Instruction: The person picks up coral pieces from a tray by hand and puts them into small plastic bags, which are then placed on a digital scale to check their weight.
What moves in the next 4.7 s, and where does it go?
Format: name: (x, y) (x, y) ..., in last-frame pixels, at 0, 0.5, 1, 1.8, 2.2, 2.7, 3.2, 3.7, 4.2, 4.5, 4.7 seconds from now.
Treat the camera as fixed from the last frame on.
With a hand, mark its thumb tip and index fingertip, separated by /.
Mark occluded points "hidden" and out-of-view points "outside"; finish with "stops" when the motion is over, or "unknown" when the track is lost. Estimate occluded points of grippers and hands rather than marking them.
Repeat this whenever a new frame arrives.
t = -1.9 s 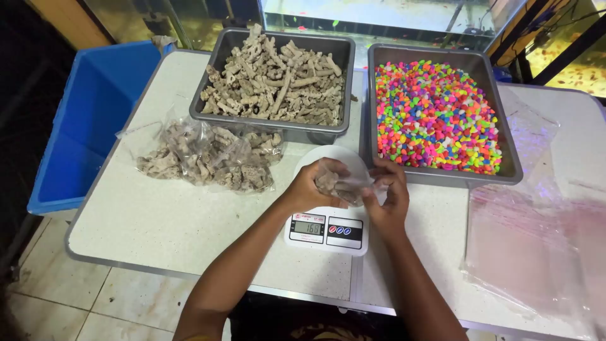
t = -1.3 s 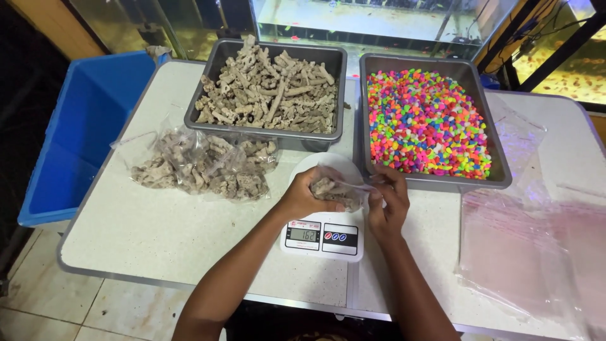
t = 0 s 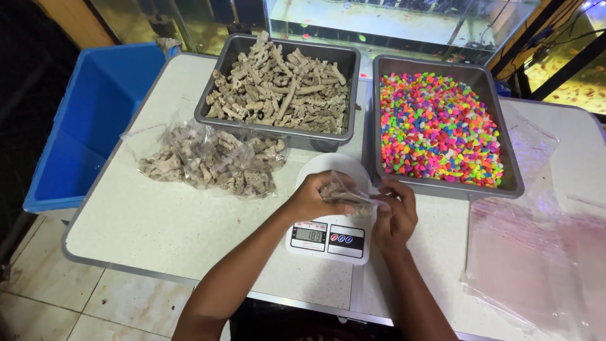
clear plastic bag filled with coral pieces: (344, 193) (340, 190) (337, 187) (339, 187) (339, 187) (342, 190) (356, 198) (353, 198) (339, 195) (269, 196) (209, 202)
left hand: (352, 214)/(354, 185) (336, 179)/(330, 175) (338, 212)/(334, 172) (342, 206)/(338, 172) (342, 208)/(339, 177) (340, 214)/(342, 174) (346, 237)/(359, 176) (362, 243)/(350, 179) (347, 230)/(332, 169) (292, 220)/(258, 175) (236, 215)/(194, 183)
right hand: (384, 203)/(371, 198) (342, 210)/(357, 190) (341, 204)/(357, 184) (343, 204)/(356, 181) (346, 203)/(355, 184) (352, 202)/(357, 194) (374, 195)/(375, 184) (363, 198)/(362, 191) (357, 202)/(352, 193) (382, 189)/(373, 191) (395, 185)/(383, 199)

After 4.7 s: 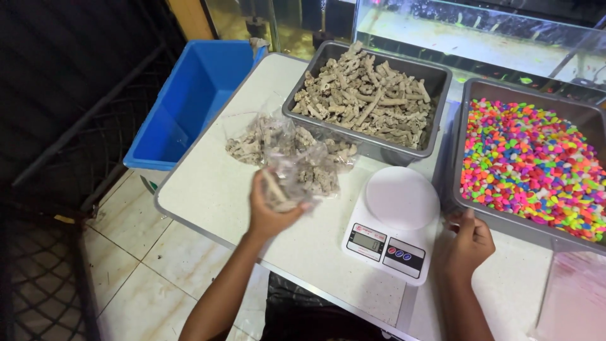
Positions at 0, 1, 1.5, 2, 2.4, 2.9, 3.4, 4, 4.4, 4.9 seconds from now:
clear plastic bag filled with coral pieces: (283, 187) (232, 155) stops
empty clear plastic bag: hidden hidden hidden hidden hidden hidden hidden hidden outside (532, 297)
left hand: (306, 204)/(275, 167) (258, 167)/(203, 141) (246, 180)/(211, 155) (375, 209)/(371, 183) (373, 188)/(362, 166) (374, 175)/(365, 156) (373, 185)/(371, 168) (369, 187)/(368, 170) (369, 186)/(368, 171) (379, 201)/(379, 184)
right hand: (470, 211)/(453, 223) (477, 214)/(455, 224) (482, 214)/(459, 226) (465, 213)/(446, 226) (455, 210)/(437, 223) (451, 204)/(435, 217) (504, 285)/(515, 279) (515, 309)/(561, 339) (557, 330)/outside (536, 298)/(519, 300)

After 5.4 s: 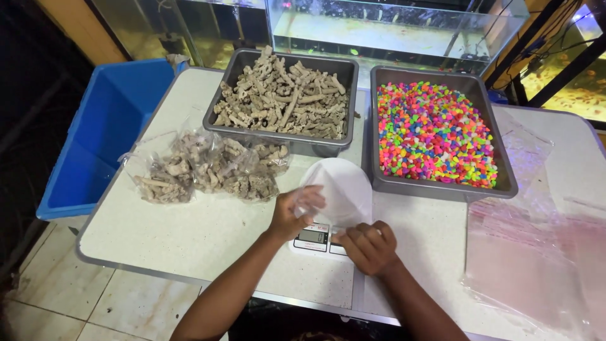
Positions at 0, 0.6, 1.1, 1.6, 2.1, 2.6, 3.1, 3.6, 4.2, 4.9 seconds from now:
empty clear plastic bag: (331, 208) (335, 221) (320, 247) (337, 218) (337, 211) (327, 208) (327, 206) (327, 211) (319, 210) (329, 200)
left hand: (313, 222)/(321, 192) (313, 208)/(313, 205) (322, 237)/(323, 221) (302, 230)/(330, 188) (304, 207)/(310, 178) (293, 182)/(292, 165) (299, 186)/(296, 166) (299, 187)/(295, 168) (303, 192)/(302, 174) (303, 206)/(299, 165)
right hand: (338, 235)/(340, 237) (372, 242)/(365, 223) (352, 254)/(344, 219) (363, 239)/(358, 239) (363, 234)/(371, 228) (345, 222)/(346, 217) (354, 222)/(349, 216) (353, 222)/(349, 219) (338, 231)/(326, 228) (342, 231)/(327, 223)

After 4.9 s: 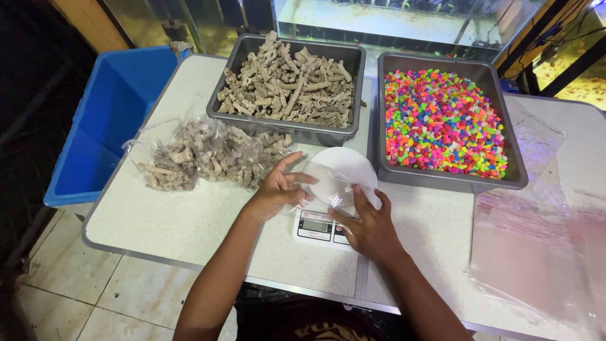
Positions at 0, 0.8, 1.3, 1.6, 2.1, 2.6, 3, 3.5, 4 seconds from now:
empty clear plastic bag: (331, 189) (333, 192) (334, 191) (330, 193) (339, 182) (338, 179) (338, 174) (337, 179) (338, 179)
left hand: (305, 195)/(301, 154) (306, 190)/(303, 157) (308, 191)/(306, 158) (311, 199)/(311, 161) (308, 191)/(315, 173) (306, 188)/(305, 189) (298, 173)/(306, 178) (299, 176)/(300, 182) (299, 173)/(305, 178)
right hand: (344, 221)/(330, 213) (348, 223)/(344, 215) (342, 221)/(333, 210) (336, 227)/(326, 212) (334, 226)/(326, 208) (347, 215)/(333, 206) (359, 216)/(337, 206) (357, 211)/(341, 205) (357, 212)/(343, 205)

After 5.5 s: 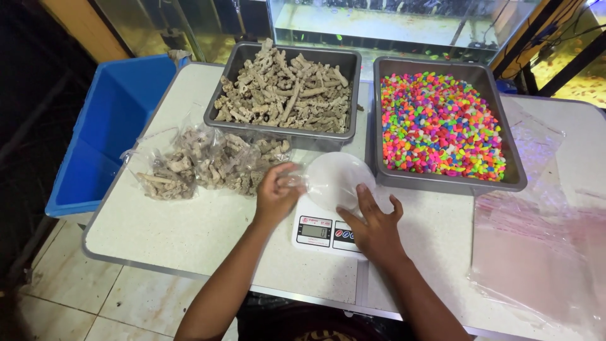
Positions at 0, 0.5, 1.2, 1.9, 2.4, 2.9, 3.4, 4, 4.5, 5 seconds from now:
empty clear plastic bag: (329, 185) (337, 189) (335, 191) (336, 193) (335, 195) (335, 195) (335, 191) (332, 196) (346, 202) (339, 200)
left hand: (304, 186)/(292, 167) (335, 221)/(334, 201) (326, 206)/(324, 206) (327, 205)/(323, 208) (325, 204)/(321, 209) (328, 208)/(320, 210) (330, 211)/(322, 212) (335, 217)/(322, 196) (335, 224)/(321, 199) (331, 239)/(323, 182)
right hand: (356, 216)/(341, 212) (355, 218)/(334, 214) (351, 219)/(337, 208) (350, 218)/(334, 212) (344, 221)/(341, 202) (339, 225)/(339, 214) (336, 230)/(337, 200) (346, 226)/(355, 193) (409, 206)/(359, 190) (344, 226)/(345, 205)

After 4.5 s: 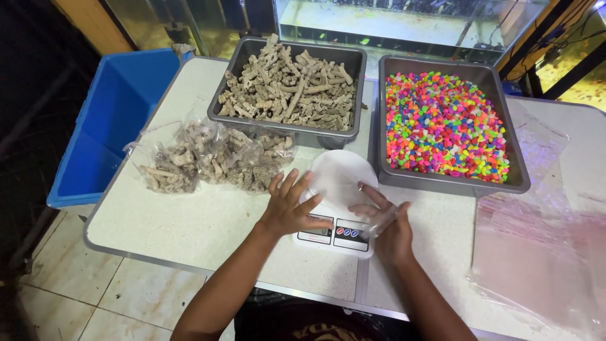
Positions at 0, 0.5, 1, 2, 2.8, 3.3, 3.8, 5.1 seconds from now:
empty clear plastic bag: (348, 200) (341, 198) (340, 202) (339, 199) (310, 175) (310, 172) (316, 176) (326, 184)
long beige coral stick: (317, 89) (317, 89) (317, 89) (317, 89) (317, 89) (318, 94) (344, 107) hidden
left hand: (336, 222)/(324, 197) (332, 237)/(326, 180) (329, 240)/(335, 188) (333, 225)/(332, 171) (324, 202)/(282, 148) (323, 200)/(280, 148) (332, 204)/(288, 149) (340, 215)/(307, 154)
right hand: (411, 205)/(361, 188) (346, 224)/(347, 204) (338, 238)/(335, 201) (369, 220)/(364, 198) (334, 96)/(335, 84) (333, 96)/(332, 98) (360, 112)/(361, 109) (329, 166)/(323, 166)

